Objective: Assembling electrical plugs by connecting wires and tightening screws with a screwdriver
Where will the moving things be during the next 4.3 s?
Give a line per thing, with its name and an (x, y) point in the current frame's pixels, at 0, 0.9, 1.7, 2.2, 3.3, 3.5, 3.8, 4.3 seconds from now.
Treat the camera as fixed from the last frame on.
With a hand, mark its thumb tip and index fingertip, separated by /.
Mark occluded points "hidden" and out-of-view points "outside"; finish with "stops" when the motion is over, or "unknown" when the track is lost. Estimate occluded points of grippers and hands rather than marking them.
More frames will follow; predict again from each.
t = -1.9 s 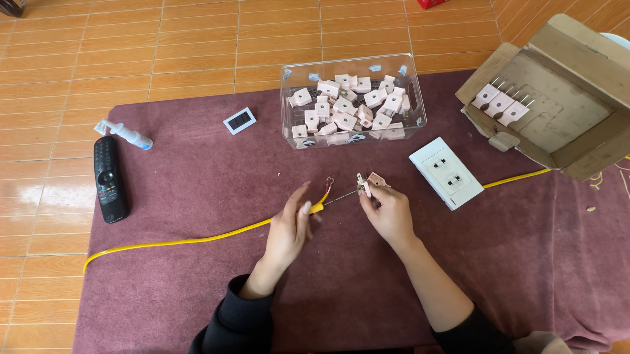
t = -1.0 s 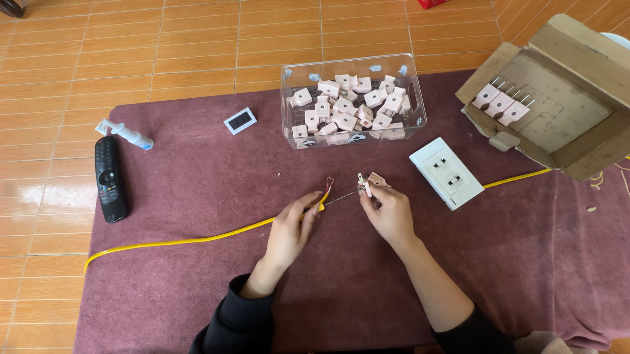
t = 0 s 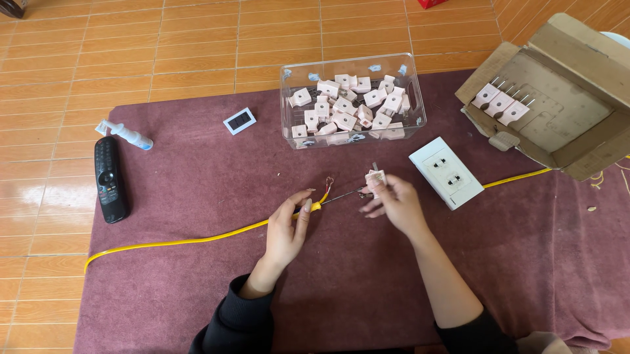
yellow and blue screwdriver: (318, 206) (314, 224) (305, 224) (308, 226) (323, 213) stops
pink plug body with metal prongs: (375, 181) (353, 203) (342, 215) (342, 217) (360, 192) (363, 190) stops
left hand: (308, 205)/(312, 192) (331, 224)/(335, 211) (321, 215)/(326, 210) (326, 221)/(330, 216) (320, 222)/(321, 209) stops
right hand: (376, 177)/(372, 183) (357, 199)/(346, 209) (344, 206)/(338, 216) (338, 218)/(343, 230) (357, 195)/(358, 188) (359, 194)/(360, 187) stops

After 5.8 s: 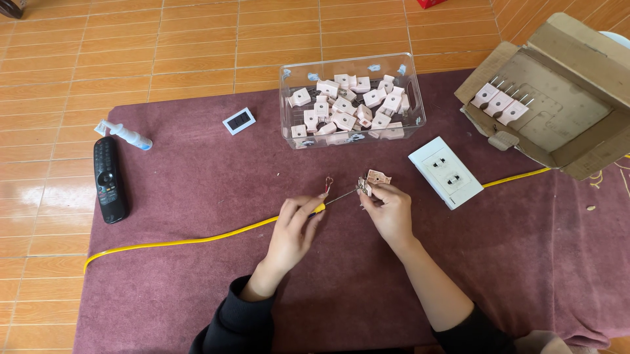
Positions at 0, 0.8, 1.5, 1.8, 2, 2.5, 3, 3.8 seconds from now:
pink plug body with metal prongs: (364, 187) (367, 185) (373, 184) (353, 203) (350, 211) (352, 203) (349, 201) (338, 210)
pink plug cover half: (378, 178) (378, 178) (359, 183) (340, 207) (333, 212) (331, 208) (330, 208) (336, 215)
left hand: (323, 214)/(321, 193) (320, 210)/(323, 204) (323, 216)/(325, 202) (334, 225)/(337, 204) (335, 226)/(333, 199) (333, 223)/(329, 198) (327, 221)/(328, 197) (333, 226)/(336, 206)
right hand: (361, 190)/(361, 188) (363, 188)/(367, 178) (368, 183)/(366, 180) (355, 199)/(345, 202) (351, 208)/(339, 212) (351, 201)/(342, 204) (346, 202)/(344, 198) (337, 219)/(334, 207)

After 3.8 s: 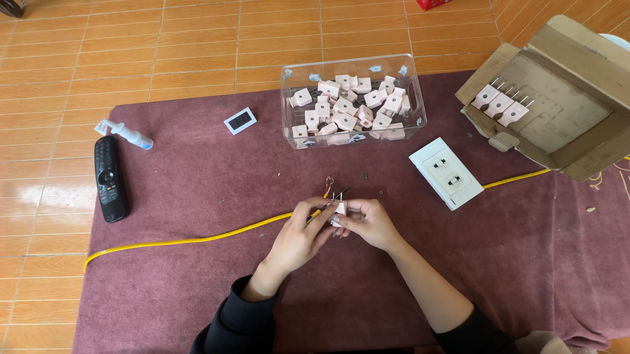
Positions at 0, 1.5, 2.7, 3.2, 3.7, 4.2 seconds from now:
pink plug body with metal prongs: (339, 209) (339, 211) (336, 210) (338, 207) (356, 196) (354, 199)
pink plug cover half: (337, 214) (337, 217) (334, 215) (332, 215) (300, 194) (280, 185)
left hand: (333, 226)/(337, 205) (337, 226)/(337, 207) (336, 227)/(331, 203) (334, 226)/(326, 203) (308, 206)/(292, 187) (326, 216)/(320, 199)
right hand: (337, 219)/(334, 207) (337, 219)/(333, 207) (344, 207)/(331, 206) (347, 201)/(335, 207) (355, 189)/(350, 189) (352, 192)/(348, 193)

